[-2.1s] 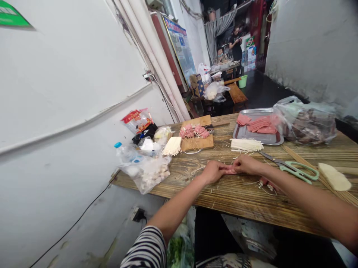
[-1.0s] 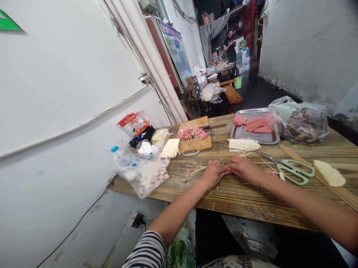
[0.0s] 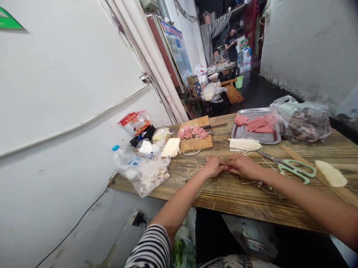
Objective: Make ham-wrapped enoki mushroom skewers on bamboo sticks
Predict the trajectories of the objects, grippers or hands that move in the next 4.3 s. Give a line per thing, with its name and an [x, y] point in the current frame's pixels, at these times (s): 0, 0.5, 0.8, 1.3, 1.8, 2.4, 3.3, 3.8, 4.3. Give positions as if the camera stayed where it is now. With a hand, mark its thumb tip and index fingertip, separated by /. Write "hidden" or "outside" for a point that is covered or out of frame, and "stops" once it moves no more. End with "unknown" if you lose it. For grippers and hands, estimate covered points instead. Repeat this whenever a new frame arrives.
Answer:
ham-wrapped enoki roll: [226, 167] [227, 167] [227, 166] [234, 169] [239, 169] [245, 168] stops
bamboo skewer with ham rolls: [268, 182] [268, 182] [268, 182] [268, 182] [268, 179] [264, 183] [263, 183] [262, 182] [260, 181]
left hand: [229, 167]/[229, 168] [232, 167]/[230, 168] [231, 167]/[230, 168] [234, 171]/[235, 170] [241, 171]/[242, 170] [249, 169]/[246, 172] stops
right hand: [227, 168]/[228, 169] [230, 167]/[230, 169] [229, 166]/[231, 169] [257, 167]/[253, 168] [305, 199]/[293, 195] [303, 206]/[295, 205] [300, 205]/[295, 207] [300, 204]/[294, 206] [295, 201]/[288, 202]

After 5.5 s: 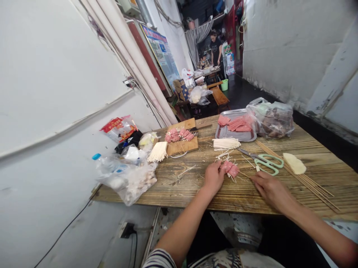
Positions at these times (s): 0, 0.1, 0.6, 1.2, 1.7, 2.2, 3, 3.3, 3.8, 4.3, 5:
bamboo skewer: hidden hidden hidden [297, 174] [296, 176] [256, 200] [264, 189] [262, 188] [257, 190] [255, 188] [254, 185]
left hand: [226, 167]/[227, 167] [232, 172]/[228, 168] [231, 175]/[228, 163] [230, 175]/[229, 163] [230, 174]/[231, 166] [231, 180]/[226, 169] [232, 172]/[227, 164] [231, 174]/[230, 164] [230, 174]/[233, 166] [230, 174]/[232, 167] [234, 175]/[233, 166]
right hand: [253, 181]/[250, 184] [252, 181]/[249, 185] [316, 181]/[318, 185] [315, 180]/[321, 190] [307, 180]/[311, 185] [292, 224]/[288, 228] [289, 220]/[276, 199] [289, 218]/[275, 200] [284, 216]/[271, 200] [280, 213]/[269, 198] [276, 205]/[267, 194]

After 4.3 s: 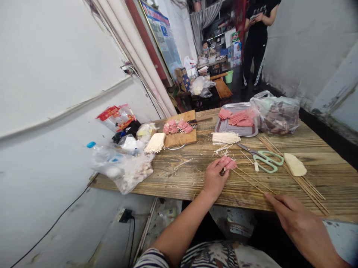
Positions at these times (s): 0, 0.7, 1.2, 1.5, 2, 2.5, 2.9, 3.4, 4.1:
bamboo skewer: [252, 185] [251, 182] [251, 180] [249, 179] [247, 179] [246, 178] [246, 178] [245, 177] [244, 176]
right hand: [275, 210]/[265, 194] [272, 203]/[263, 191] [268, 199]/[261, 190] [266, 197]/[259, 188] [262, 194]/[255, 187] [261, 192]/[253, 187] [260, 190]/[252, 185] [258, 187]/[250, 185] [254, 182]/[248, 183]

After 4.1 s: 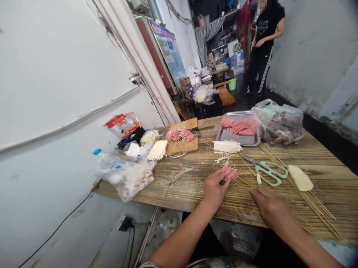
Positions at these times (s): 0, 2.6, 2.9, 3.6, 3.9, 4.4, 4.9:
ham-wrapped enoki roll: [227, 170] [198, 156] [193, 146] [160, 164] [167, 163] stops
bamboo skewer with ham rolls: [232, 174] [205, 159] [199, 148] [165, 163] [171, 162] stops
bamboo skewer: [245, 188] [227, 173] [215, 163] [178, 165] [184, 166] stops
left hand: [230, 178]/[231, 172] [182, 177]/[184, 170] [183, 178]/[184, 171] [186, 180]/[190, 183] stops
right hand: [256, 196]/[250, 196] [241, 177]/[246, 188] [222, 169]/[229, 176] [181, 164]/[188, 168] [189, 160]/[192, 163] [214, 171]/[214, 173] [250, 201]/[247, 197]

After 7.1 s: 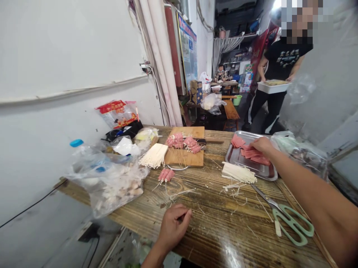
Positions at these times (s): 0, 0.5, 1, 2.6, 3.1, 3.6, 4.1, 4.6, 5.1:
pink ham slice: hidden [249, 149] [249, 150] [223, 224] stops
small bunch of enoki mushrooms: hidden hidden hidden [232, 184] [232, 184] [240, 183] [249, 182] [309, 214] hidden
left hand: [191, 210]/[193, 220] [192, 210]/[193, 220] [191, 210]/[189, 224] [212, 235]/[216, 225] [209, 233]/[213, 223] [208, 234]/[214, 225] [214, 213]/[220, 209] [244, 168]/[241, 161] [250, 164]/[253, 164]

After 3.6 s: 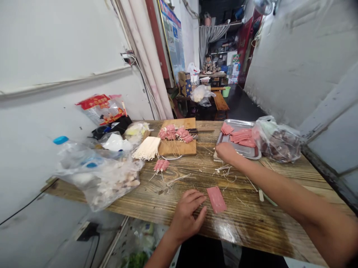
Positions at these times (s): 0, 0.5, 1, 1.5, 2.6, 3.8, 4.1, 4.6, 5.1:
small bunch of enoki mushrooms: [226, 154] [233, 152] [268, 154] hidden hidden hidden hidden hidden hidden
left hand: [204, 207]/[209, 199] [208, 189]/[213, 185] [233, 149]/[230, 144] [237, 144]/[240, 144] [238, 167]/[235, 170] [233, 172]/[229, 173] [236, 175]/[230, 175] [243, 190]/[228, 183] [230, 190]/[220, 186]

